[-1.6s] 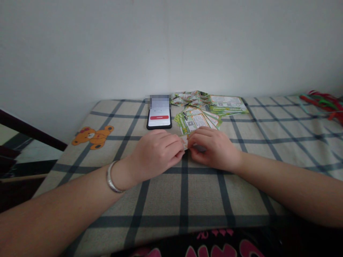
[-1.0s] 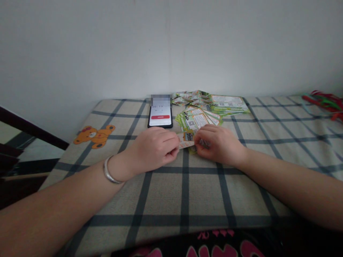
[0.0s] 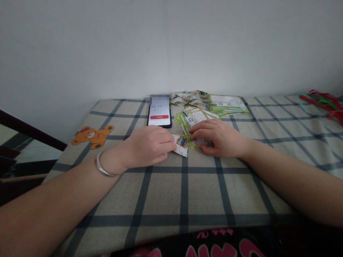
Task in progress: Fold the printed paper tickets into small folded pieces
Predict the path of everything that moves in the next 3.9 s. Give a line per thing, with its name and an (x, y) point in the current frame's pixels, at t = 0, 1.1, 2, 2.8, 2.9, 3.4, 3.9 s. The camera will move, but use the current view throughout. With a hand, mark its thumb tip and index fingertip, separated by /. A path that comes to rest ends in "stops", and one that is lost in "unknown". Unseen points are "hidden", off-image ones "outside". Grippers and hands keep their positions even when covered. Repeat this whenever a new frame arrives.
folded printed paper ticket: (186, 143) (184, 144) (184, 140) (188, 140) (188, 140) (188, 137) (186, 136)
left hand: (169, 148)/(173, 150) (173, 143)/(176, 143) (172, 134)/(182, 129) (183, 140)/(186, 137) (186, 144)/(187, 138) (181, 136)/(182, 129) (179, 139)/(178, 137)
right hand: (202, 146)/(192, 141) (200, 153)/(195, 155) (193, 147)/(192, 144) (190, 143)/(194, 139) (190, 143)/(194, 141) (190, 142)/(195, 139) (191, 141)/(196, 140)

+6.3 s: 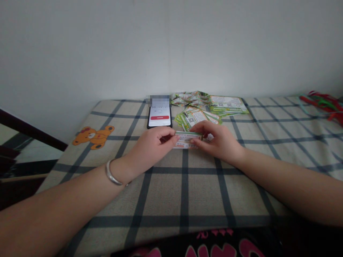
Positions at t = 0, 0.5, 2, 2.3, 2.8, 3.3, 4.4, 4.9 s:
folded printed paper ticket: (186, 140) (186, 141) (188, 140) (187, 141) (186, 146) (186, 148) (185, 148) (182, 148)
left hand: (179, 137)/(174, 147) (179, 138)/(181, 133) (180, 139)/(179, 133) (179, 138)/(179, 135) (176, 142)/(178, 143) (175, 143)/(176, 144) (174, 149)/(175, 151) (174, 149)/(173, 151)
right hand: (192, 141)/(191, 133) (191, 140)/(191, 135) (192, 137)/(199, 135) (191, 138)/(198, 136) (190, 142)/(193, 140) (190, 143)/(193, 142) (190, 143)/(191, 145) (187, 159)/(177, 157)

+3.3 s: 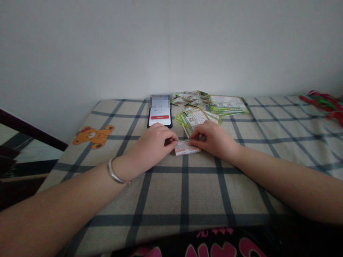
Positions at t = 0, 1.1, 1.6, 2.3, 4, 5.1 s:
left hand: (176, 142)/(176, 143) (174, 148)/(175, 150) stops
right hand: (190, 142)/(193, 142) (190, 142)/(191, 144) (187, 158)/(177, 156) (186, 159)/(176, 157) (188, 159)/(176, 157) (190, 161)/(188, 158)

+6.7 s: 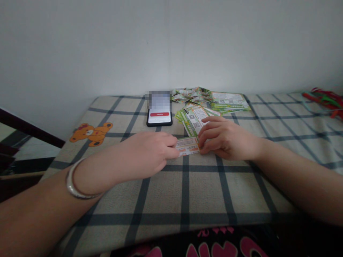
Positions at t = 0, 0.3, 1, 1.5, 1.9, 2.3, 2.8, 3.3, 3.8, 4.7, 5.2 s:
folded printed paper ticket: (187, 146) (187, 145) (188, 145) (186, 145) (185, 144) (187, 145) (188, 142) (190, 136) (188, 137) (184, 139) (183, 138)
left hand: (166, 154)/(173, 161) (169, 153)/(172, 158) (180, 154)/(174, 153) (180, 154)/(179, 138) (181, 153)/(179, 137) (182, 149)/(182, 138) (183, 146)/(185, 143) (183, 152)/(189, 148) (181, 147)/(190, 145) (177, 138)/(182, 133) (174, 140)/(182, 137)
right hand: (210, 148)/(204, 158) (208, 148)/(205, 158) (200, 143)/(196, 145) (194, 153)/(188, 139) (193, 152)/(187, 137) (194, 143)/(191, 137) (199, 136)/(195, 137) (201, 135)/(196, 138) (200, 136)/(195, 139) (194, 152)/(185, 148) (194, 149)/(188, 148)

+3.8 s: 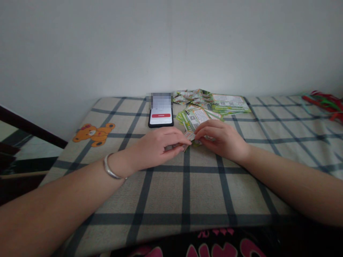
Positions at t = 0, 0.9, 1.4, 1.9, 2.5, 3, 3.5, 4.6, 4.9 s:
left hand: (183, 148)/(191, 146) (178, 139)/(184, 135) (176, 141)/(184, 138) (178, 145)/(182, 146) (184, 149)/(188, 146) (179, 150)/(185, 151) (180, 150)/(187, 151) (182, 151)/(190, 148) (182, 152)/(189, 149)
right hand: (201, 138)/(196, 141) (195, 153)/(186, 149) (196, 151)/(190, 149) (195, 152)/(192, 152) (197, 153)/(194, 152) (199, 150)/(193, 151) (195, 142)/(197, 142) (194, 140)/(195, 141) (193, 140)/(194, 140)

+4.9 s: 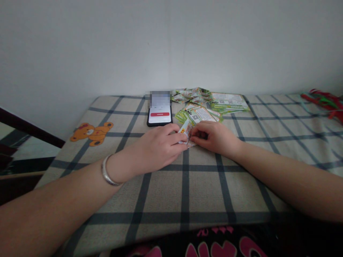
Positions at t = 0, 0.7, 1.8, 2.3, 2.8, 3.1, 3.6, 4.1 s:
right hand: (192, 139)/(192, 139) (195, 143)/(191, 141) (195, 143)/(192, 140) (194, 142)/(193, 140) (193, 141)/(190, 139) (193, 145)/(189, 143) (194, 150)/(190, 149) (193, 149)/(192, 148)

